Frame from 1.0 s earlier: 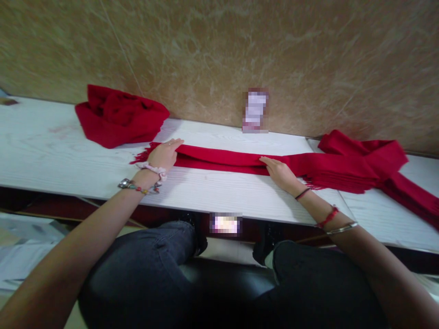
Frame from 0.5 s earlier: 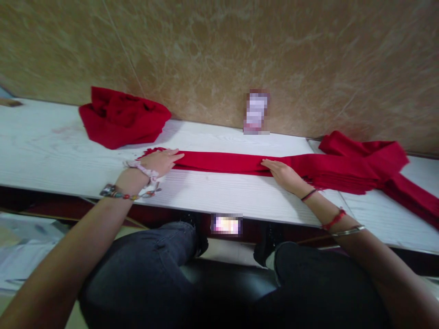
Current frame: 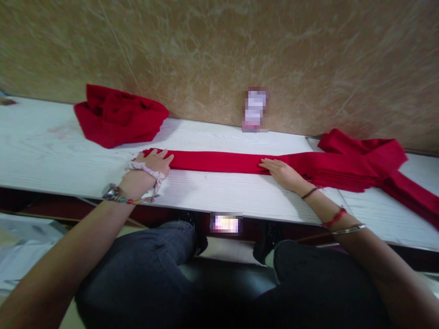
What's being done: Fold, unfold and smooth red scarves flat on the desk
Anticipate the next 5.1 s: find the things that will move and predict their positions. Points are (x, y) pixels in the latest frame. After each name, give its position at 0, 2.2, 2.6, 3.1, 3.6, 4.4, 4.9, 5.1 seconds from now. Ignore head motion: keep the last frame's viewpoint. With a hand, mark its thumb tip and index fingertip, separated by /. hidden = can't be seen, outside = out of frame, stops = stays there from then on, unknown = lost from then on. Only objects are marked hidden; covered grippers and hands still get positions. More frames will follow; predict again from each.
left hand: (168, 165)/(172, 158) (215, 166)/(216, 159) (237, 180)/(242, 168) (235, 173)/(238, 161) (205, 166)/(208, 156) (204, 159)/(205, 147) (213, 163)/(216, 153) (218, 166)/(222, 157)
right hand: (269, 170)/(257, 165) (266, 184)/(257, 167) (257, 184)/(251, 168) (250, 168)/(248, 156) (256, 170)/(255, 159) (261, 172)/(258, 161) (269, 171)/(272, 157) unknown

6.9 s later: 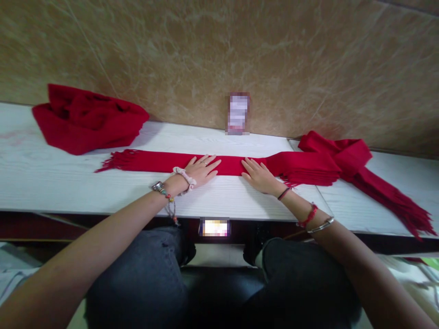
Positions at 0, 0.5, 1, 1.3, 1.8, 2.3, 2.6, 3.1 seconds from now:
left hand: (216, 172)/(220, 162) (216, 170)/(220, 170) (214, 171)/(216, 171) (217, 175)/(220, 166) (217, 178)/(223, 166) (204, 180)/(209, 167) (209, 173)/(214, 161) (165, 166)/(169, 158)
right hand: (243, 174)/(241, 162) (238, 175)/(234, 172) (243, 174)/(237, 174) (236, 177)/(230, 167) (233, 172)/(230, 161) (254, 171)/(252, 160) (225, 171)/(226, 159) (228, 174)/(227, 162)

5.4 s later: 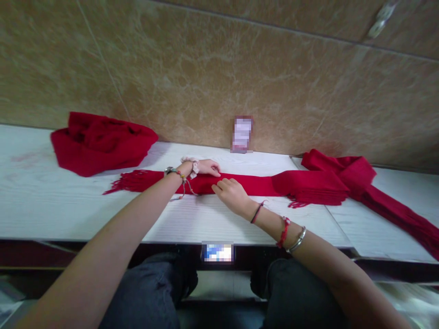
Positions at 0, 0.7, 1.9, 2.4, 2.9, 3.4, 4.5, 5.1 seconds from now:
long red fringed scarf: (244, 185) (230, 177) (318, 180) (293, 184) (245, 178) (244, 178) (257, 182) (241, 186)
left hand: (222, 177)/(218, 175) (228, 170)/(230, 168) (334, 160)/(329, 149) (283, 191)/(289, 175) (227, 178)/(232, 167) (208, 174)/(224, 165) (255, 195)/(255, 171) (235, 184)/(238, 175)
right hand: (216, 192)/(215, 192) (227, 187)/(222, 184) (354, 168)/(342, 162) (318, 185)/(304, 172) (275, 179)/(261, 166) (281, 181)/(268, 167) (273, 175)/(270, 164) (270, 165)/(271, 158)

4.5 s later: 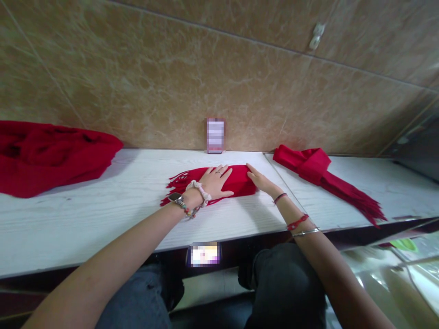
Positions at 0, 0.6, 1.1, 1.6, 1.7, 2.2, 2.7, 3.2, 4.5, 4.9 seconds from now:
long red fringed scarf: (233, 181) (218, 186) (220, 188) (223, 189) (223, 184) (221, 180) (218, 177) (215, 176) (204, 167) (192, 166)
left hand: (232, 193)/(231, 170) (212, 185)/(215, 176) unknown
right hand: (247, 172)/(245, 163) (243, 164)/(244, 157) (228, 174)/(222, 166) (235, 182)/(224, 177) (237, 178)/(226, 174) (228, 193)/(223, 174) (228, 184)/(218, 172) (230, 180)/(218, 165) (209, 193)/(203, 190) (237, 190)/(232, 188)

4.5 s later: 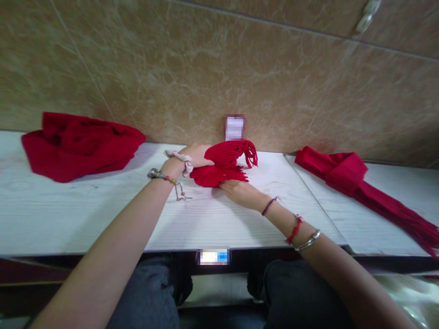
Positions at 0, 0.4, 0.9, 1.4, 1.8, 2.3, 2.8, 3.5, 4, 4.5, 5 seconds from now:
long red fringed scarf: (221, 164) (209, 163) (209, 176) (207, 177) (203, 180) (182, 184) (166, 192) stops
right hand: (224, 193)/(218, 188) (254, 193)/(248, 190) (267, 187)/(264, 183) (247, 190)/(242, 179) (259, 195)/(252, 183) (281, 193)/(272, 183) (271, 188)/(265, 178) (303, 188)/(297, 180) (267, 189)/(262, 178) (258, 193)/(252, 181) (304, 191)/(297, 189)

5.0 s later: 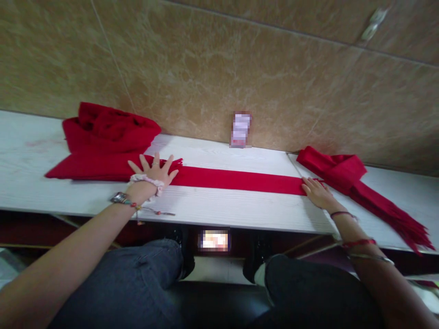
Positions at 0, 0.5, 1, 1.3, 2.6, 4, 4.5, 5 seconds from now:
long red fringed scarf: (185, 175) (185, 175) (185, 175) (185, 175) (147, 170) (205, 179) stops
left hand: (179, 168)/(172, 156) (222, 180)/(224, 171) (215, 179)/(218, 170) (140, 152)/(139, 145) (58, 145)/(76, 142) (95, 158)/(82, 155) (89, 156)/(66, 153) (110, 160)/(92, 154)
right hand: (302, 187)/(296, 186) (243, 183)/(241, 173) (297, 185)/(297, 177) (229, 172)/(228, 162) (177, 149)/(165, 145) (281, 189)/(266, 181) (254, 187)/(242, 184) (296, 183)/(281, 177)

